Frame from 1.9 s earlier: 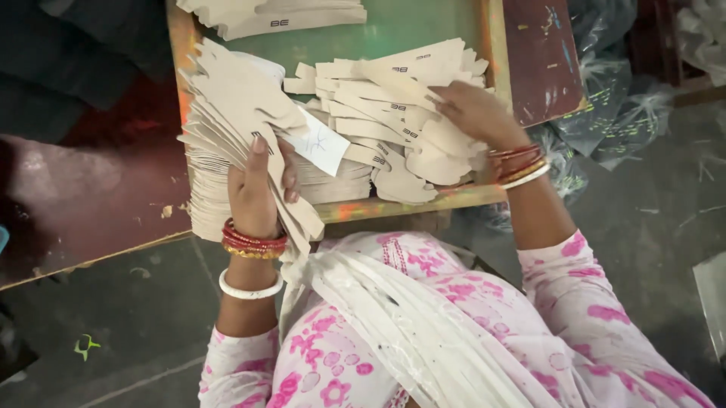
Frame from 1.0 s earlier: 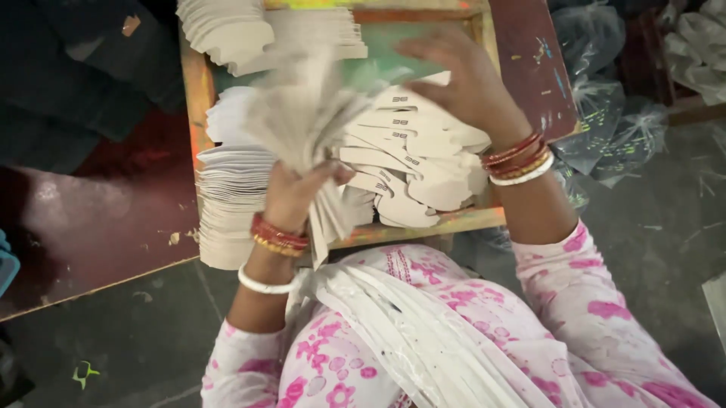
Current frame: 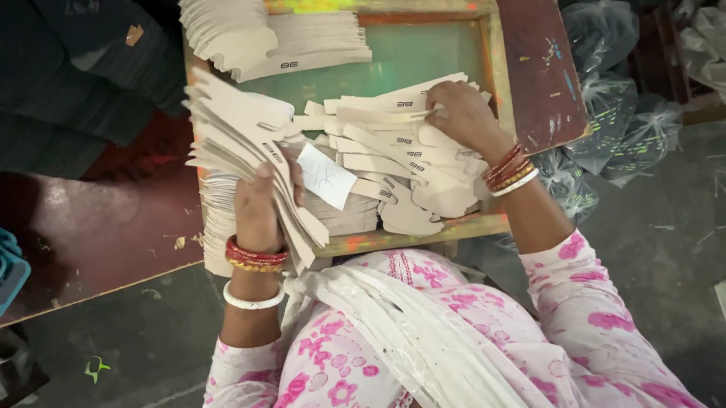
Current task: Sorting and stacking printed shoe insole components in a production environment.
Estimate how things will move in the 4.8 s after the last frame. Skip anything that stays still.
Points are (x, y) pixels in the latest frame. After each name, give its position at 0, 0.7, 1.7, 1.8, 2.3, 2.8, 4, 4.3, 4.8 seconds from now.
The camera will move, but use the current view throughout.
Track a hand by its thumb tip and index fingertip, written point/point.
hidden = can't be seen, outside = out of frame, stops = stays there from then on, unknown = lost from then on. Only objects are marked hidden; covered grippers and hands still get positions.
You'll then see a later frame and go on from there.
thick stack of beige printed shoe cutouts: (252, 145) (317, 107) (250, 145) (248, 152) (246, 157) (281, 133) (264, 150) stops
left hand: (269, 160)/(289, 155) (358, 158)/(358, 149) (281, 159)/(286, 152) (278, 165)/(284, 159) (280, 171)/(283, 167) (333, 168)/(332, 156) (293, 175)/(287, 153) (284, 173)/(280, 157) (275, 163)/(283, 150)
right hand: (429, 120)/(430, 109) (419, 134)/(413, 131) (435, 114)/(440, 100) (437, 117)/(443, 104) (438, 125)/(442, 106) (445, 138)/(437, 137) (444, 160)/(441, 148) (437, 187)/(440, 172) (426, 171)/(428, 154)

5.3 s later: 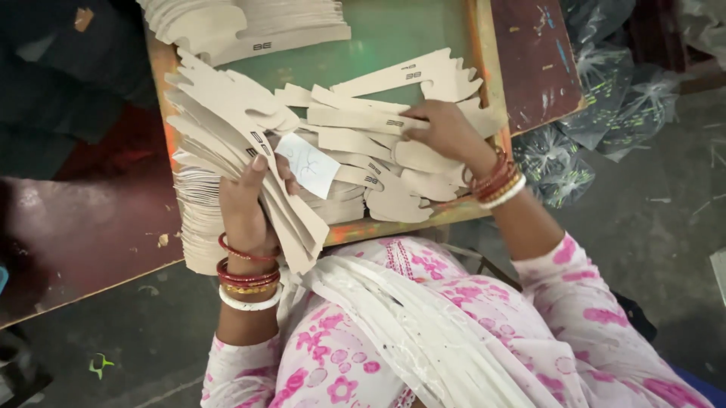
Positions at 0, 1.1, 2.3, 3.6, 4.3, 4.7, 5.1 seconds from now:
thick stack of beige printed shoe cutouts: (240, 145) (228, 139) (226, 139) (227, 143) (234, 141) (238, 141) (233, 150)
small bunch of beige printed shoe cutouts: hidden hidden (398, 124) (386, 112) (437, 124) (455, 105) (405, 118)
left hand: (261, 155)/(269, 144) (257, 152)/(265, 152) (246, 144)/(253, 132) (256, 155)/(258, 147) (266, 153)/(262, 143) (271, 151)/(269, 140) (266, 159)/(269, 154)
right hand: (406, 138)/(402, 115) (440, 83)/(441, 63) (416, 167)/(422, 154) (397, 113)/(396, 87) (462, 134)/(468, 111) (477, 139)/(489, 125) (414, 123)/(416, 100)

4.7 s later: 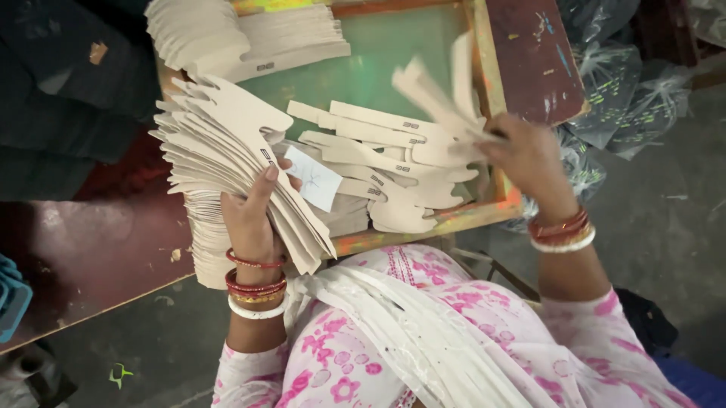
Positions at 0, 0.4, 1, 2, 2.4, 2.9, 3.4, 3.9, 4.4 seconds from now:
thick stack of beige printed shoe cutouts: (240, 159) (236, 168) (237, 160) (226, 162) (301, 142) (333, 163) (277, 149) (192, 165) (200, 163)
small bunch of beige printed shoe cutouts: (451, 113) (404, 128) (405, 146) (401, 155) (419, 144) (356, 85) hidden hidden hidden
small bunch of beige printed shoe cutouts: hidden hidden hidden hidden hidden hidden (374, 175) (388, 162) (453, 117)
left hand: (272, 167)/(270, 156) (268, 175)/(271, 169) (269, 172)/(266, 161) (263, 172)/(260, 159) (332, 183)/(325, 153) (353, 185)/(348, 153) (299, 172)/(290, 144) (224, 180)/(214, 157) (239, 180)/(220, 158)
right hand: (474, 146)/(485, 132) (412, 133)/(414, 110) (426, 149)/(429, 125) (417, 176)/(419, 153) (397, 165)/(387, 164) (336, 153)/(317, 138) (374, 151)/(368, 142) (395, 161)/(398, 141) (448, 106)/(441, 96)

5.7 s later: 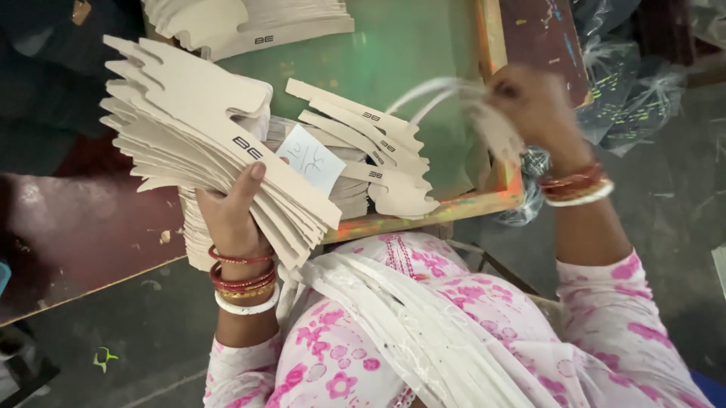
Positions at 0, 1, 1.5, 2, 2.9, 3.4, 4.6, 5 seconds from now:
thick stack of beige printed shoe cutouts: (216, 142) (218, 140) (216, 146) (224, 138) (219, 146) (234, 147) (235, 148) (233, 159)
small bunch of beige printed shoe cutouts: (476, 111) (384, 141) (444, 98) (442, 102) (449, 106) (404, 120) (440, 46) (400, 94)
left hand: (259, 160)/(239, 139) (263, 161)/(242, 143) (256, 165)/(231, 146) (267, 163)/(246, 145) (261, 166)/(235, 146) (277, 169)/(253, 147) (280, 170)/(262, 154) (283, 180)/(264, 162)
right hand: (482, 99)/(489, 86) (391, 143)/(392, 127) (454, 96)/(461, 83) (452, 91)/(459, 89) (451, 100)/(454, 75) (410, 138)/(423, 123) (461, 71)/(458, 30) (411, 98)/(412, 79)

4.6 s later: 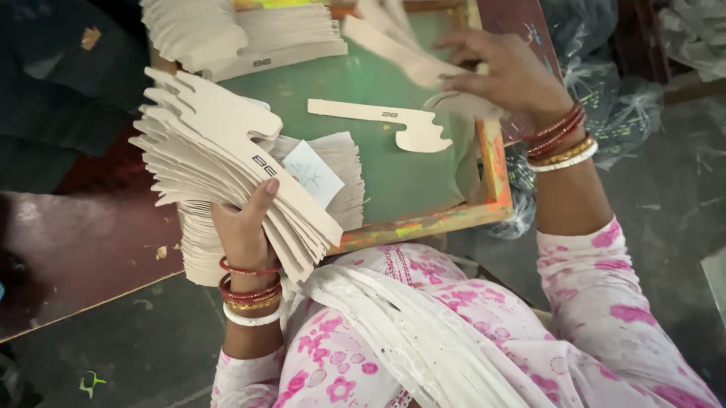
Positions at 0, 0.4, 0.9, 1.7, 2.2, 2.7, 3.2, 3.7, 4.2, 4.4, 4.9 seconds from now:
thick stack of beige printed shoe cutouts: (233, 164) (230, 174) (228, 186) (249, 199) (179, 222) (200, 210) (194, 201) (217, 176) (232, 181) (241, 189) (232, 198)
small bunch of beige printed shoe cutouts: (425, 66) (391, 110) (430, 81) (325, 145) hidden hidden hidden hidden hidden hidden hidden
left hand: (276, 184)/(259, 170) (279, 193)/(260, 177) (272, 200)/(246, 180) (292, 200)/(276, 189) (224, 233)/(214, 213) (231, 255)/(228, 229) (228, 249)/(226, 222) (223, 238)/(149, 194) (233, 193)/(226, 155) (214, 211)/(214, 164) (197, 225)/(182, 182)
right hand: (446, 88)/(441, 50) (401, 114)/(401, 96) (442, 69)/(421, 72) (315, 149)/(304, 144) (212, 225)/(200, 212) (230, 214)/(198, 214) (220, 251)/(193, 227) (248, 211)/(243, 174) (247, 232)/(233, 180) (249, 229)/(246, 188) (245, 207)/(234, 170)

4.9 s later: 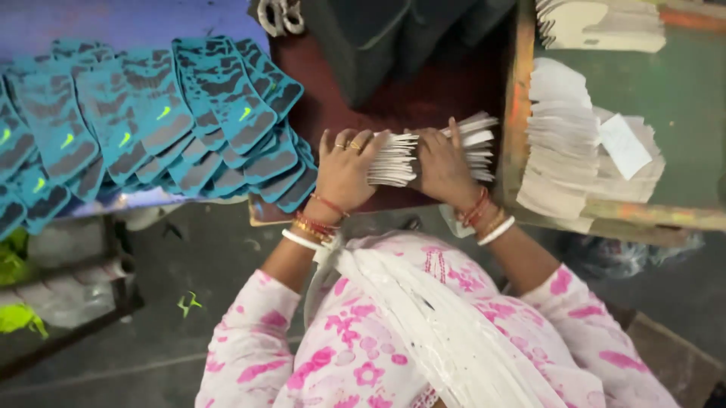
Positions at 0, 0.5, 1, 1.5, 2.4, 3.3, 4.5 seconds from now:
thick stack of beige printed shoe cutouts: (408, 156) (392, 160) (401, 162) (385, 158) (377, 151) stops
left hand: (373, 172)/(382, 128) (367, 185)/(352, 127) (369, 173)/(364, 133) (351, 167)/(319, 126) (299, 131)/(314, 108) (312, 142)/(318, 118) (332, 179)/(344, 142)
right hand: (407, 169)/(413, 131) (358, 179)/(370, 136) (372, 193)/(381, 134) (376, 186)/(374, 126) (350, 188)/(348, 121) (353, 186)/(353, 122) (386, 177)/(382, 115)

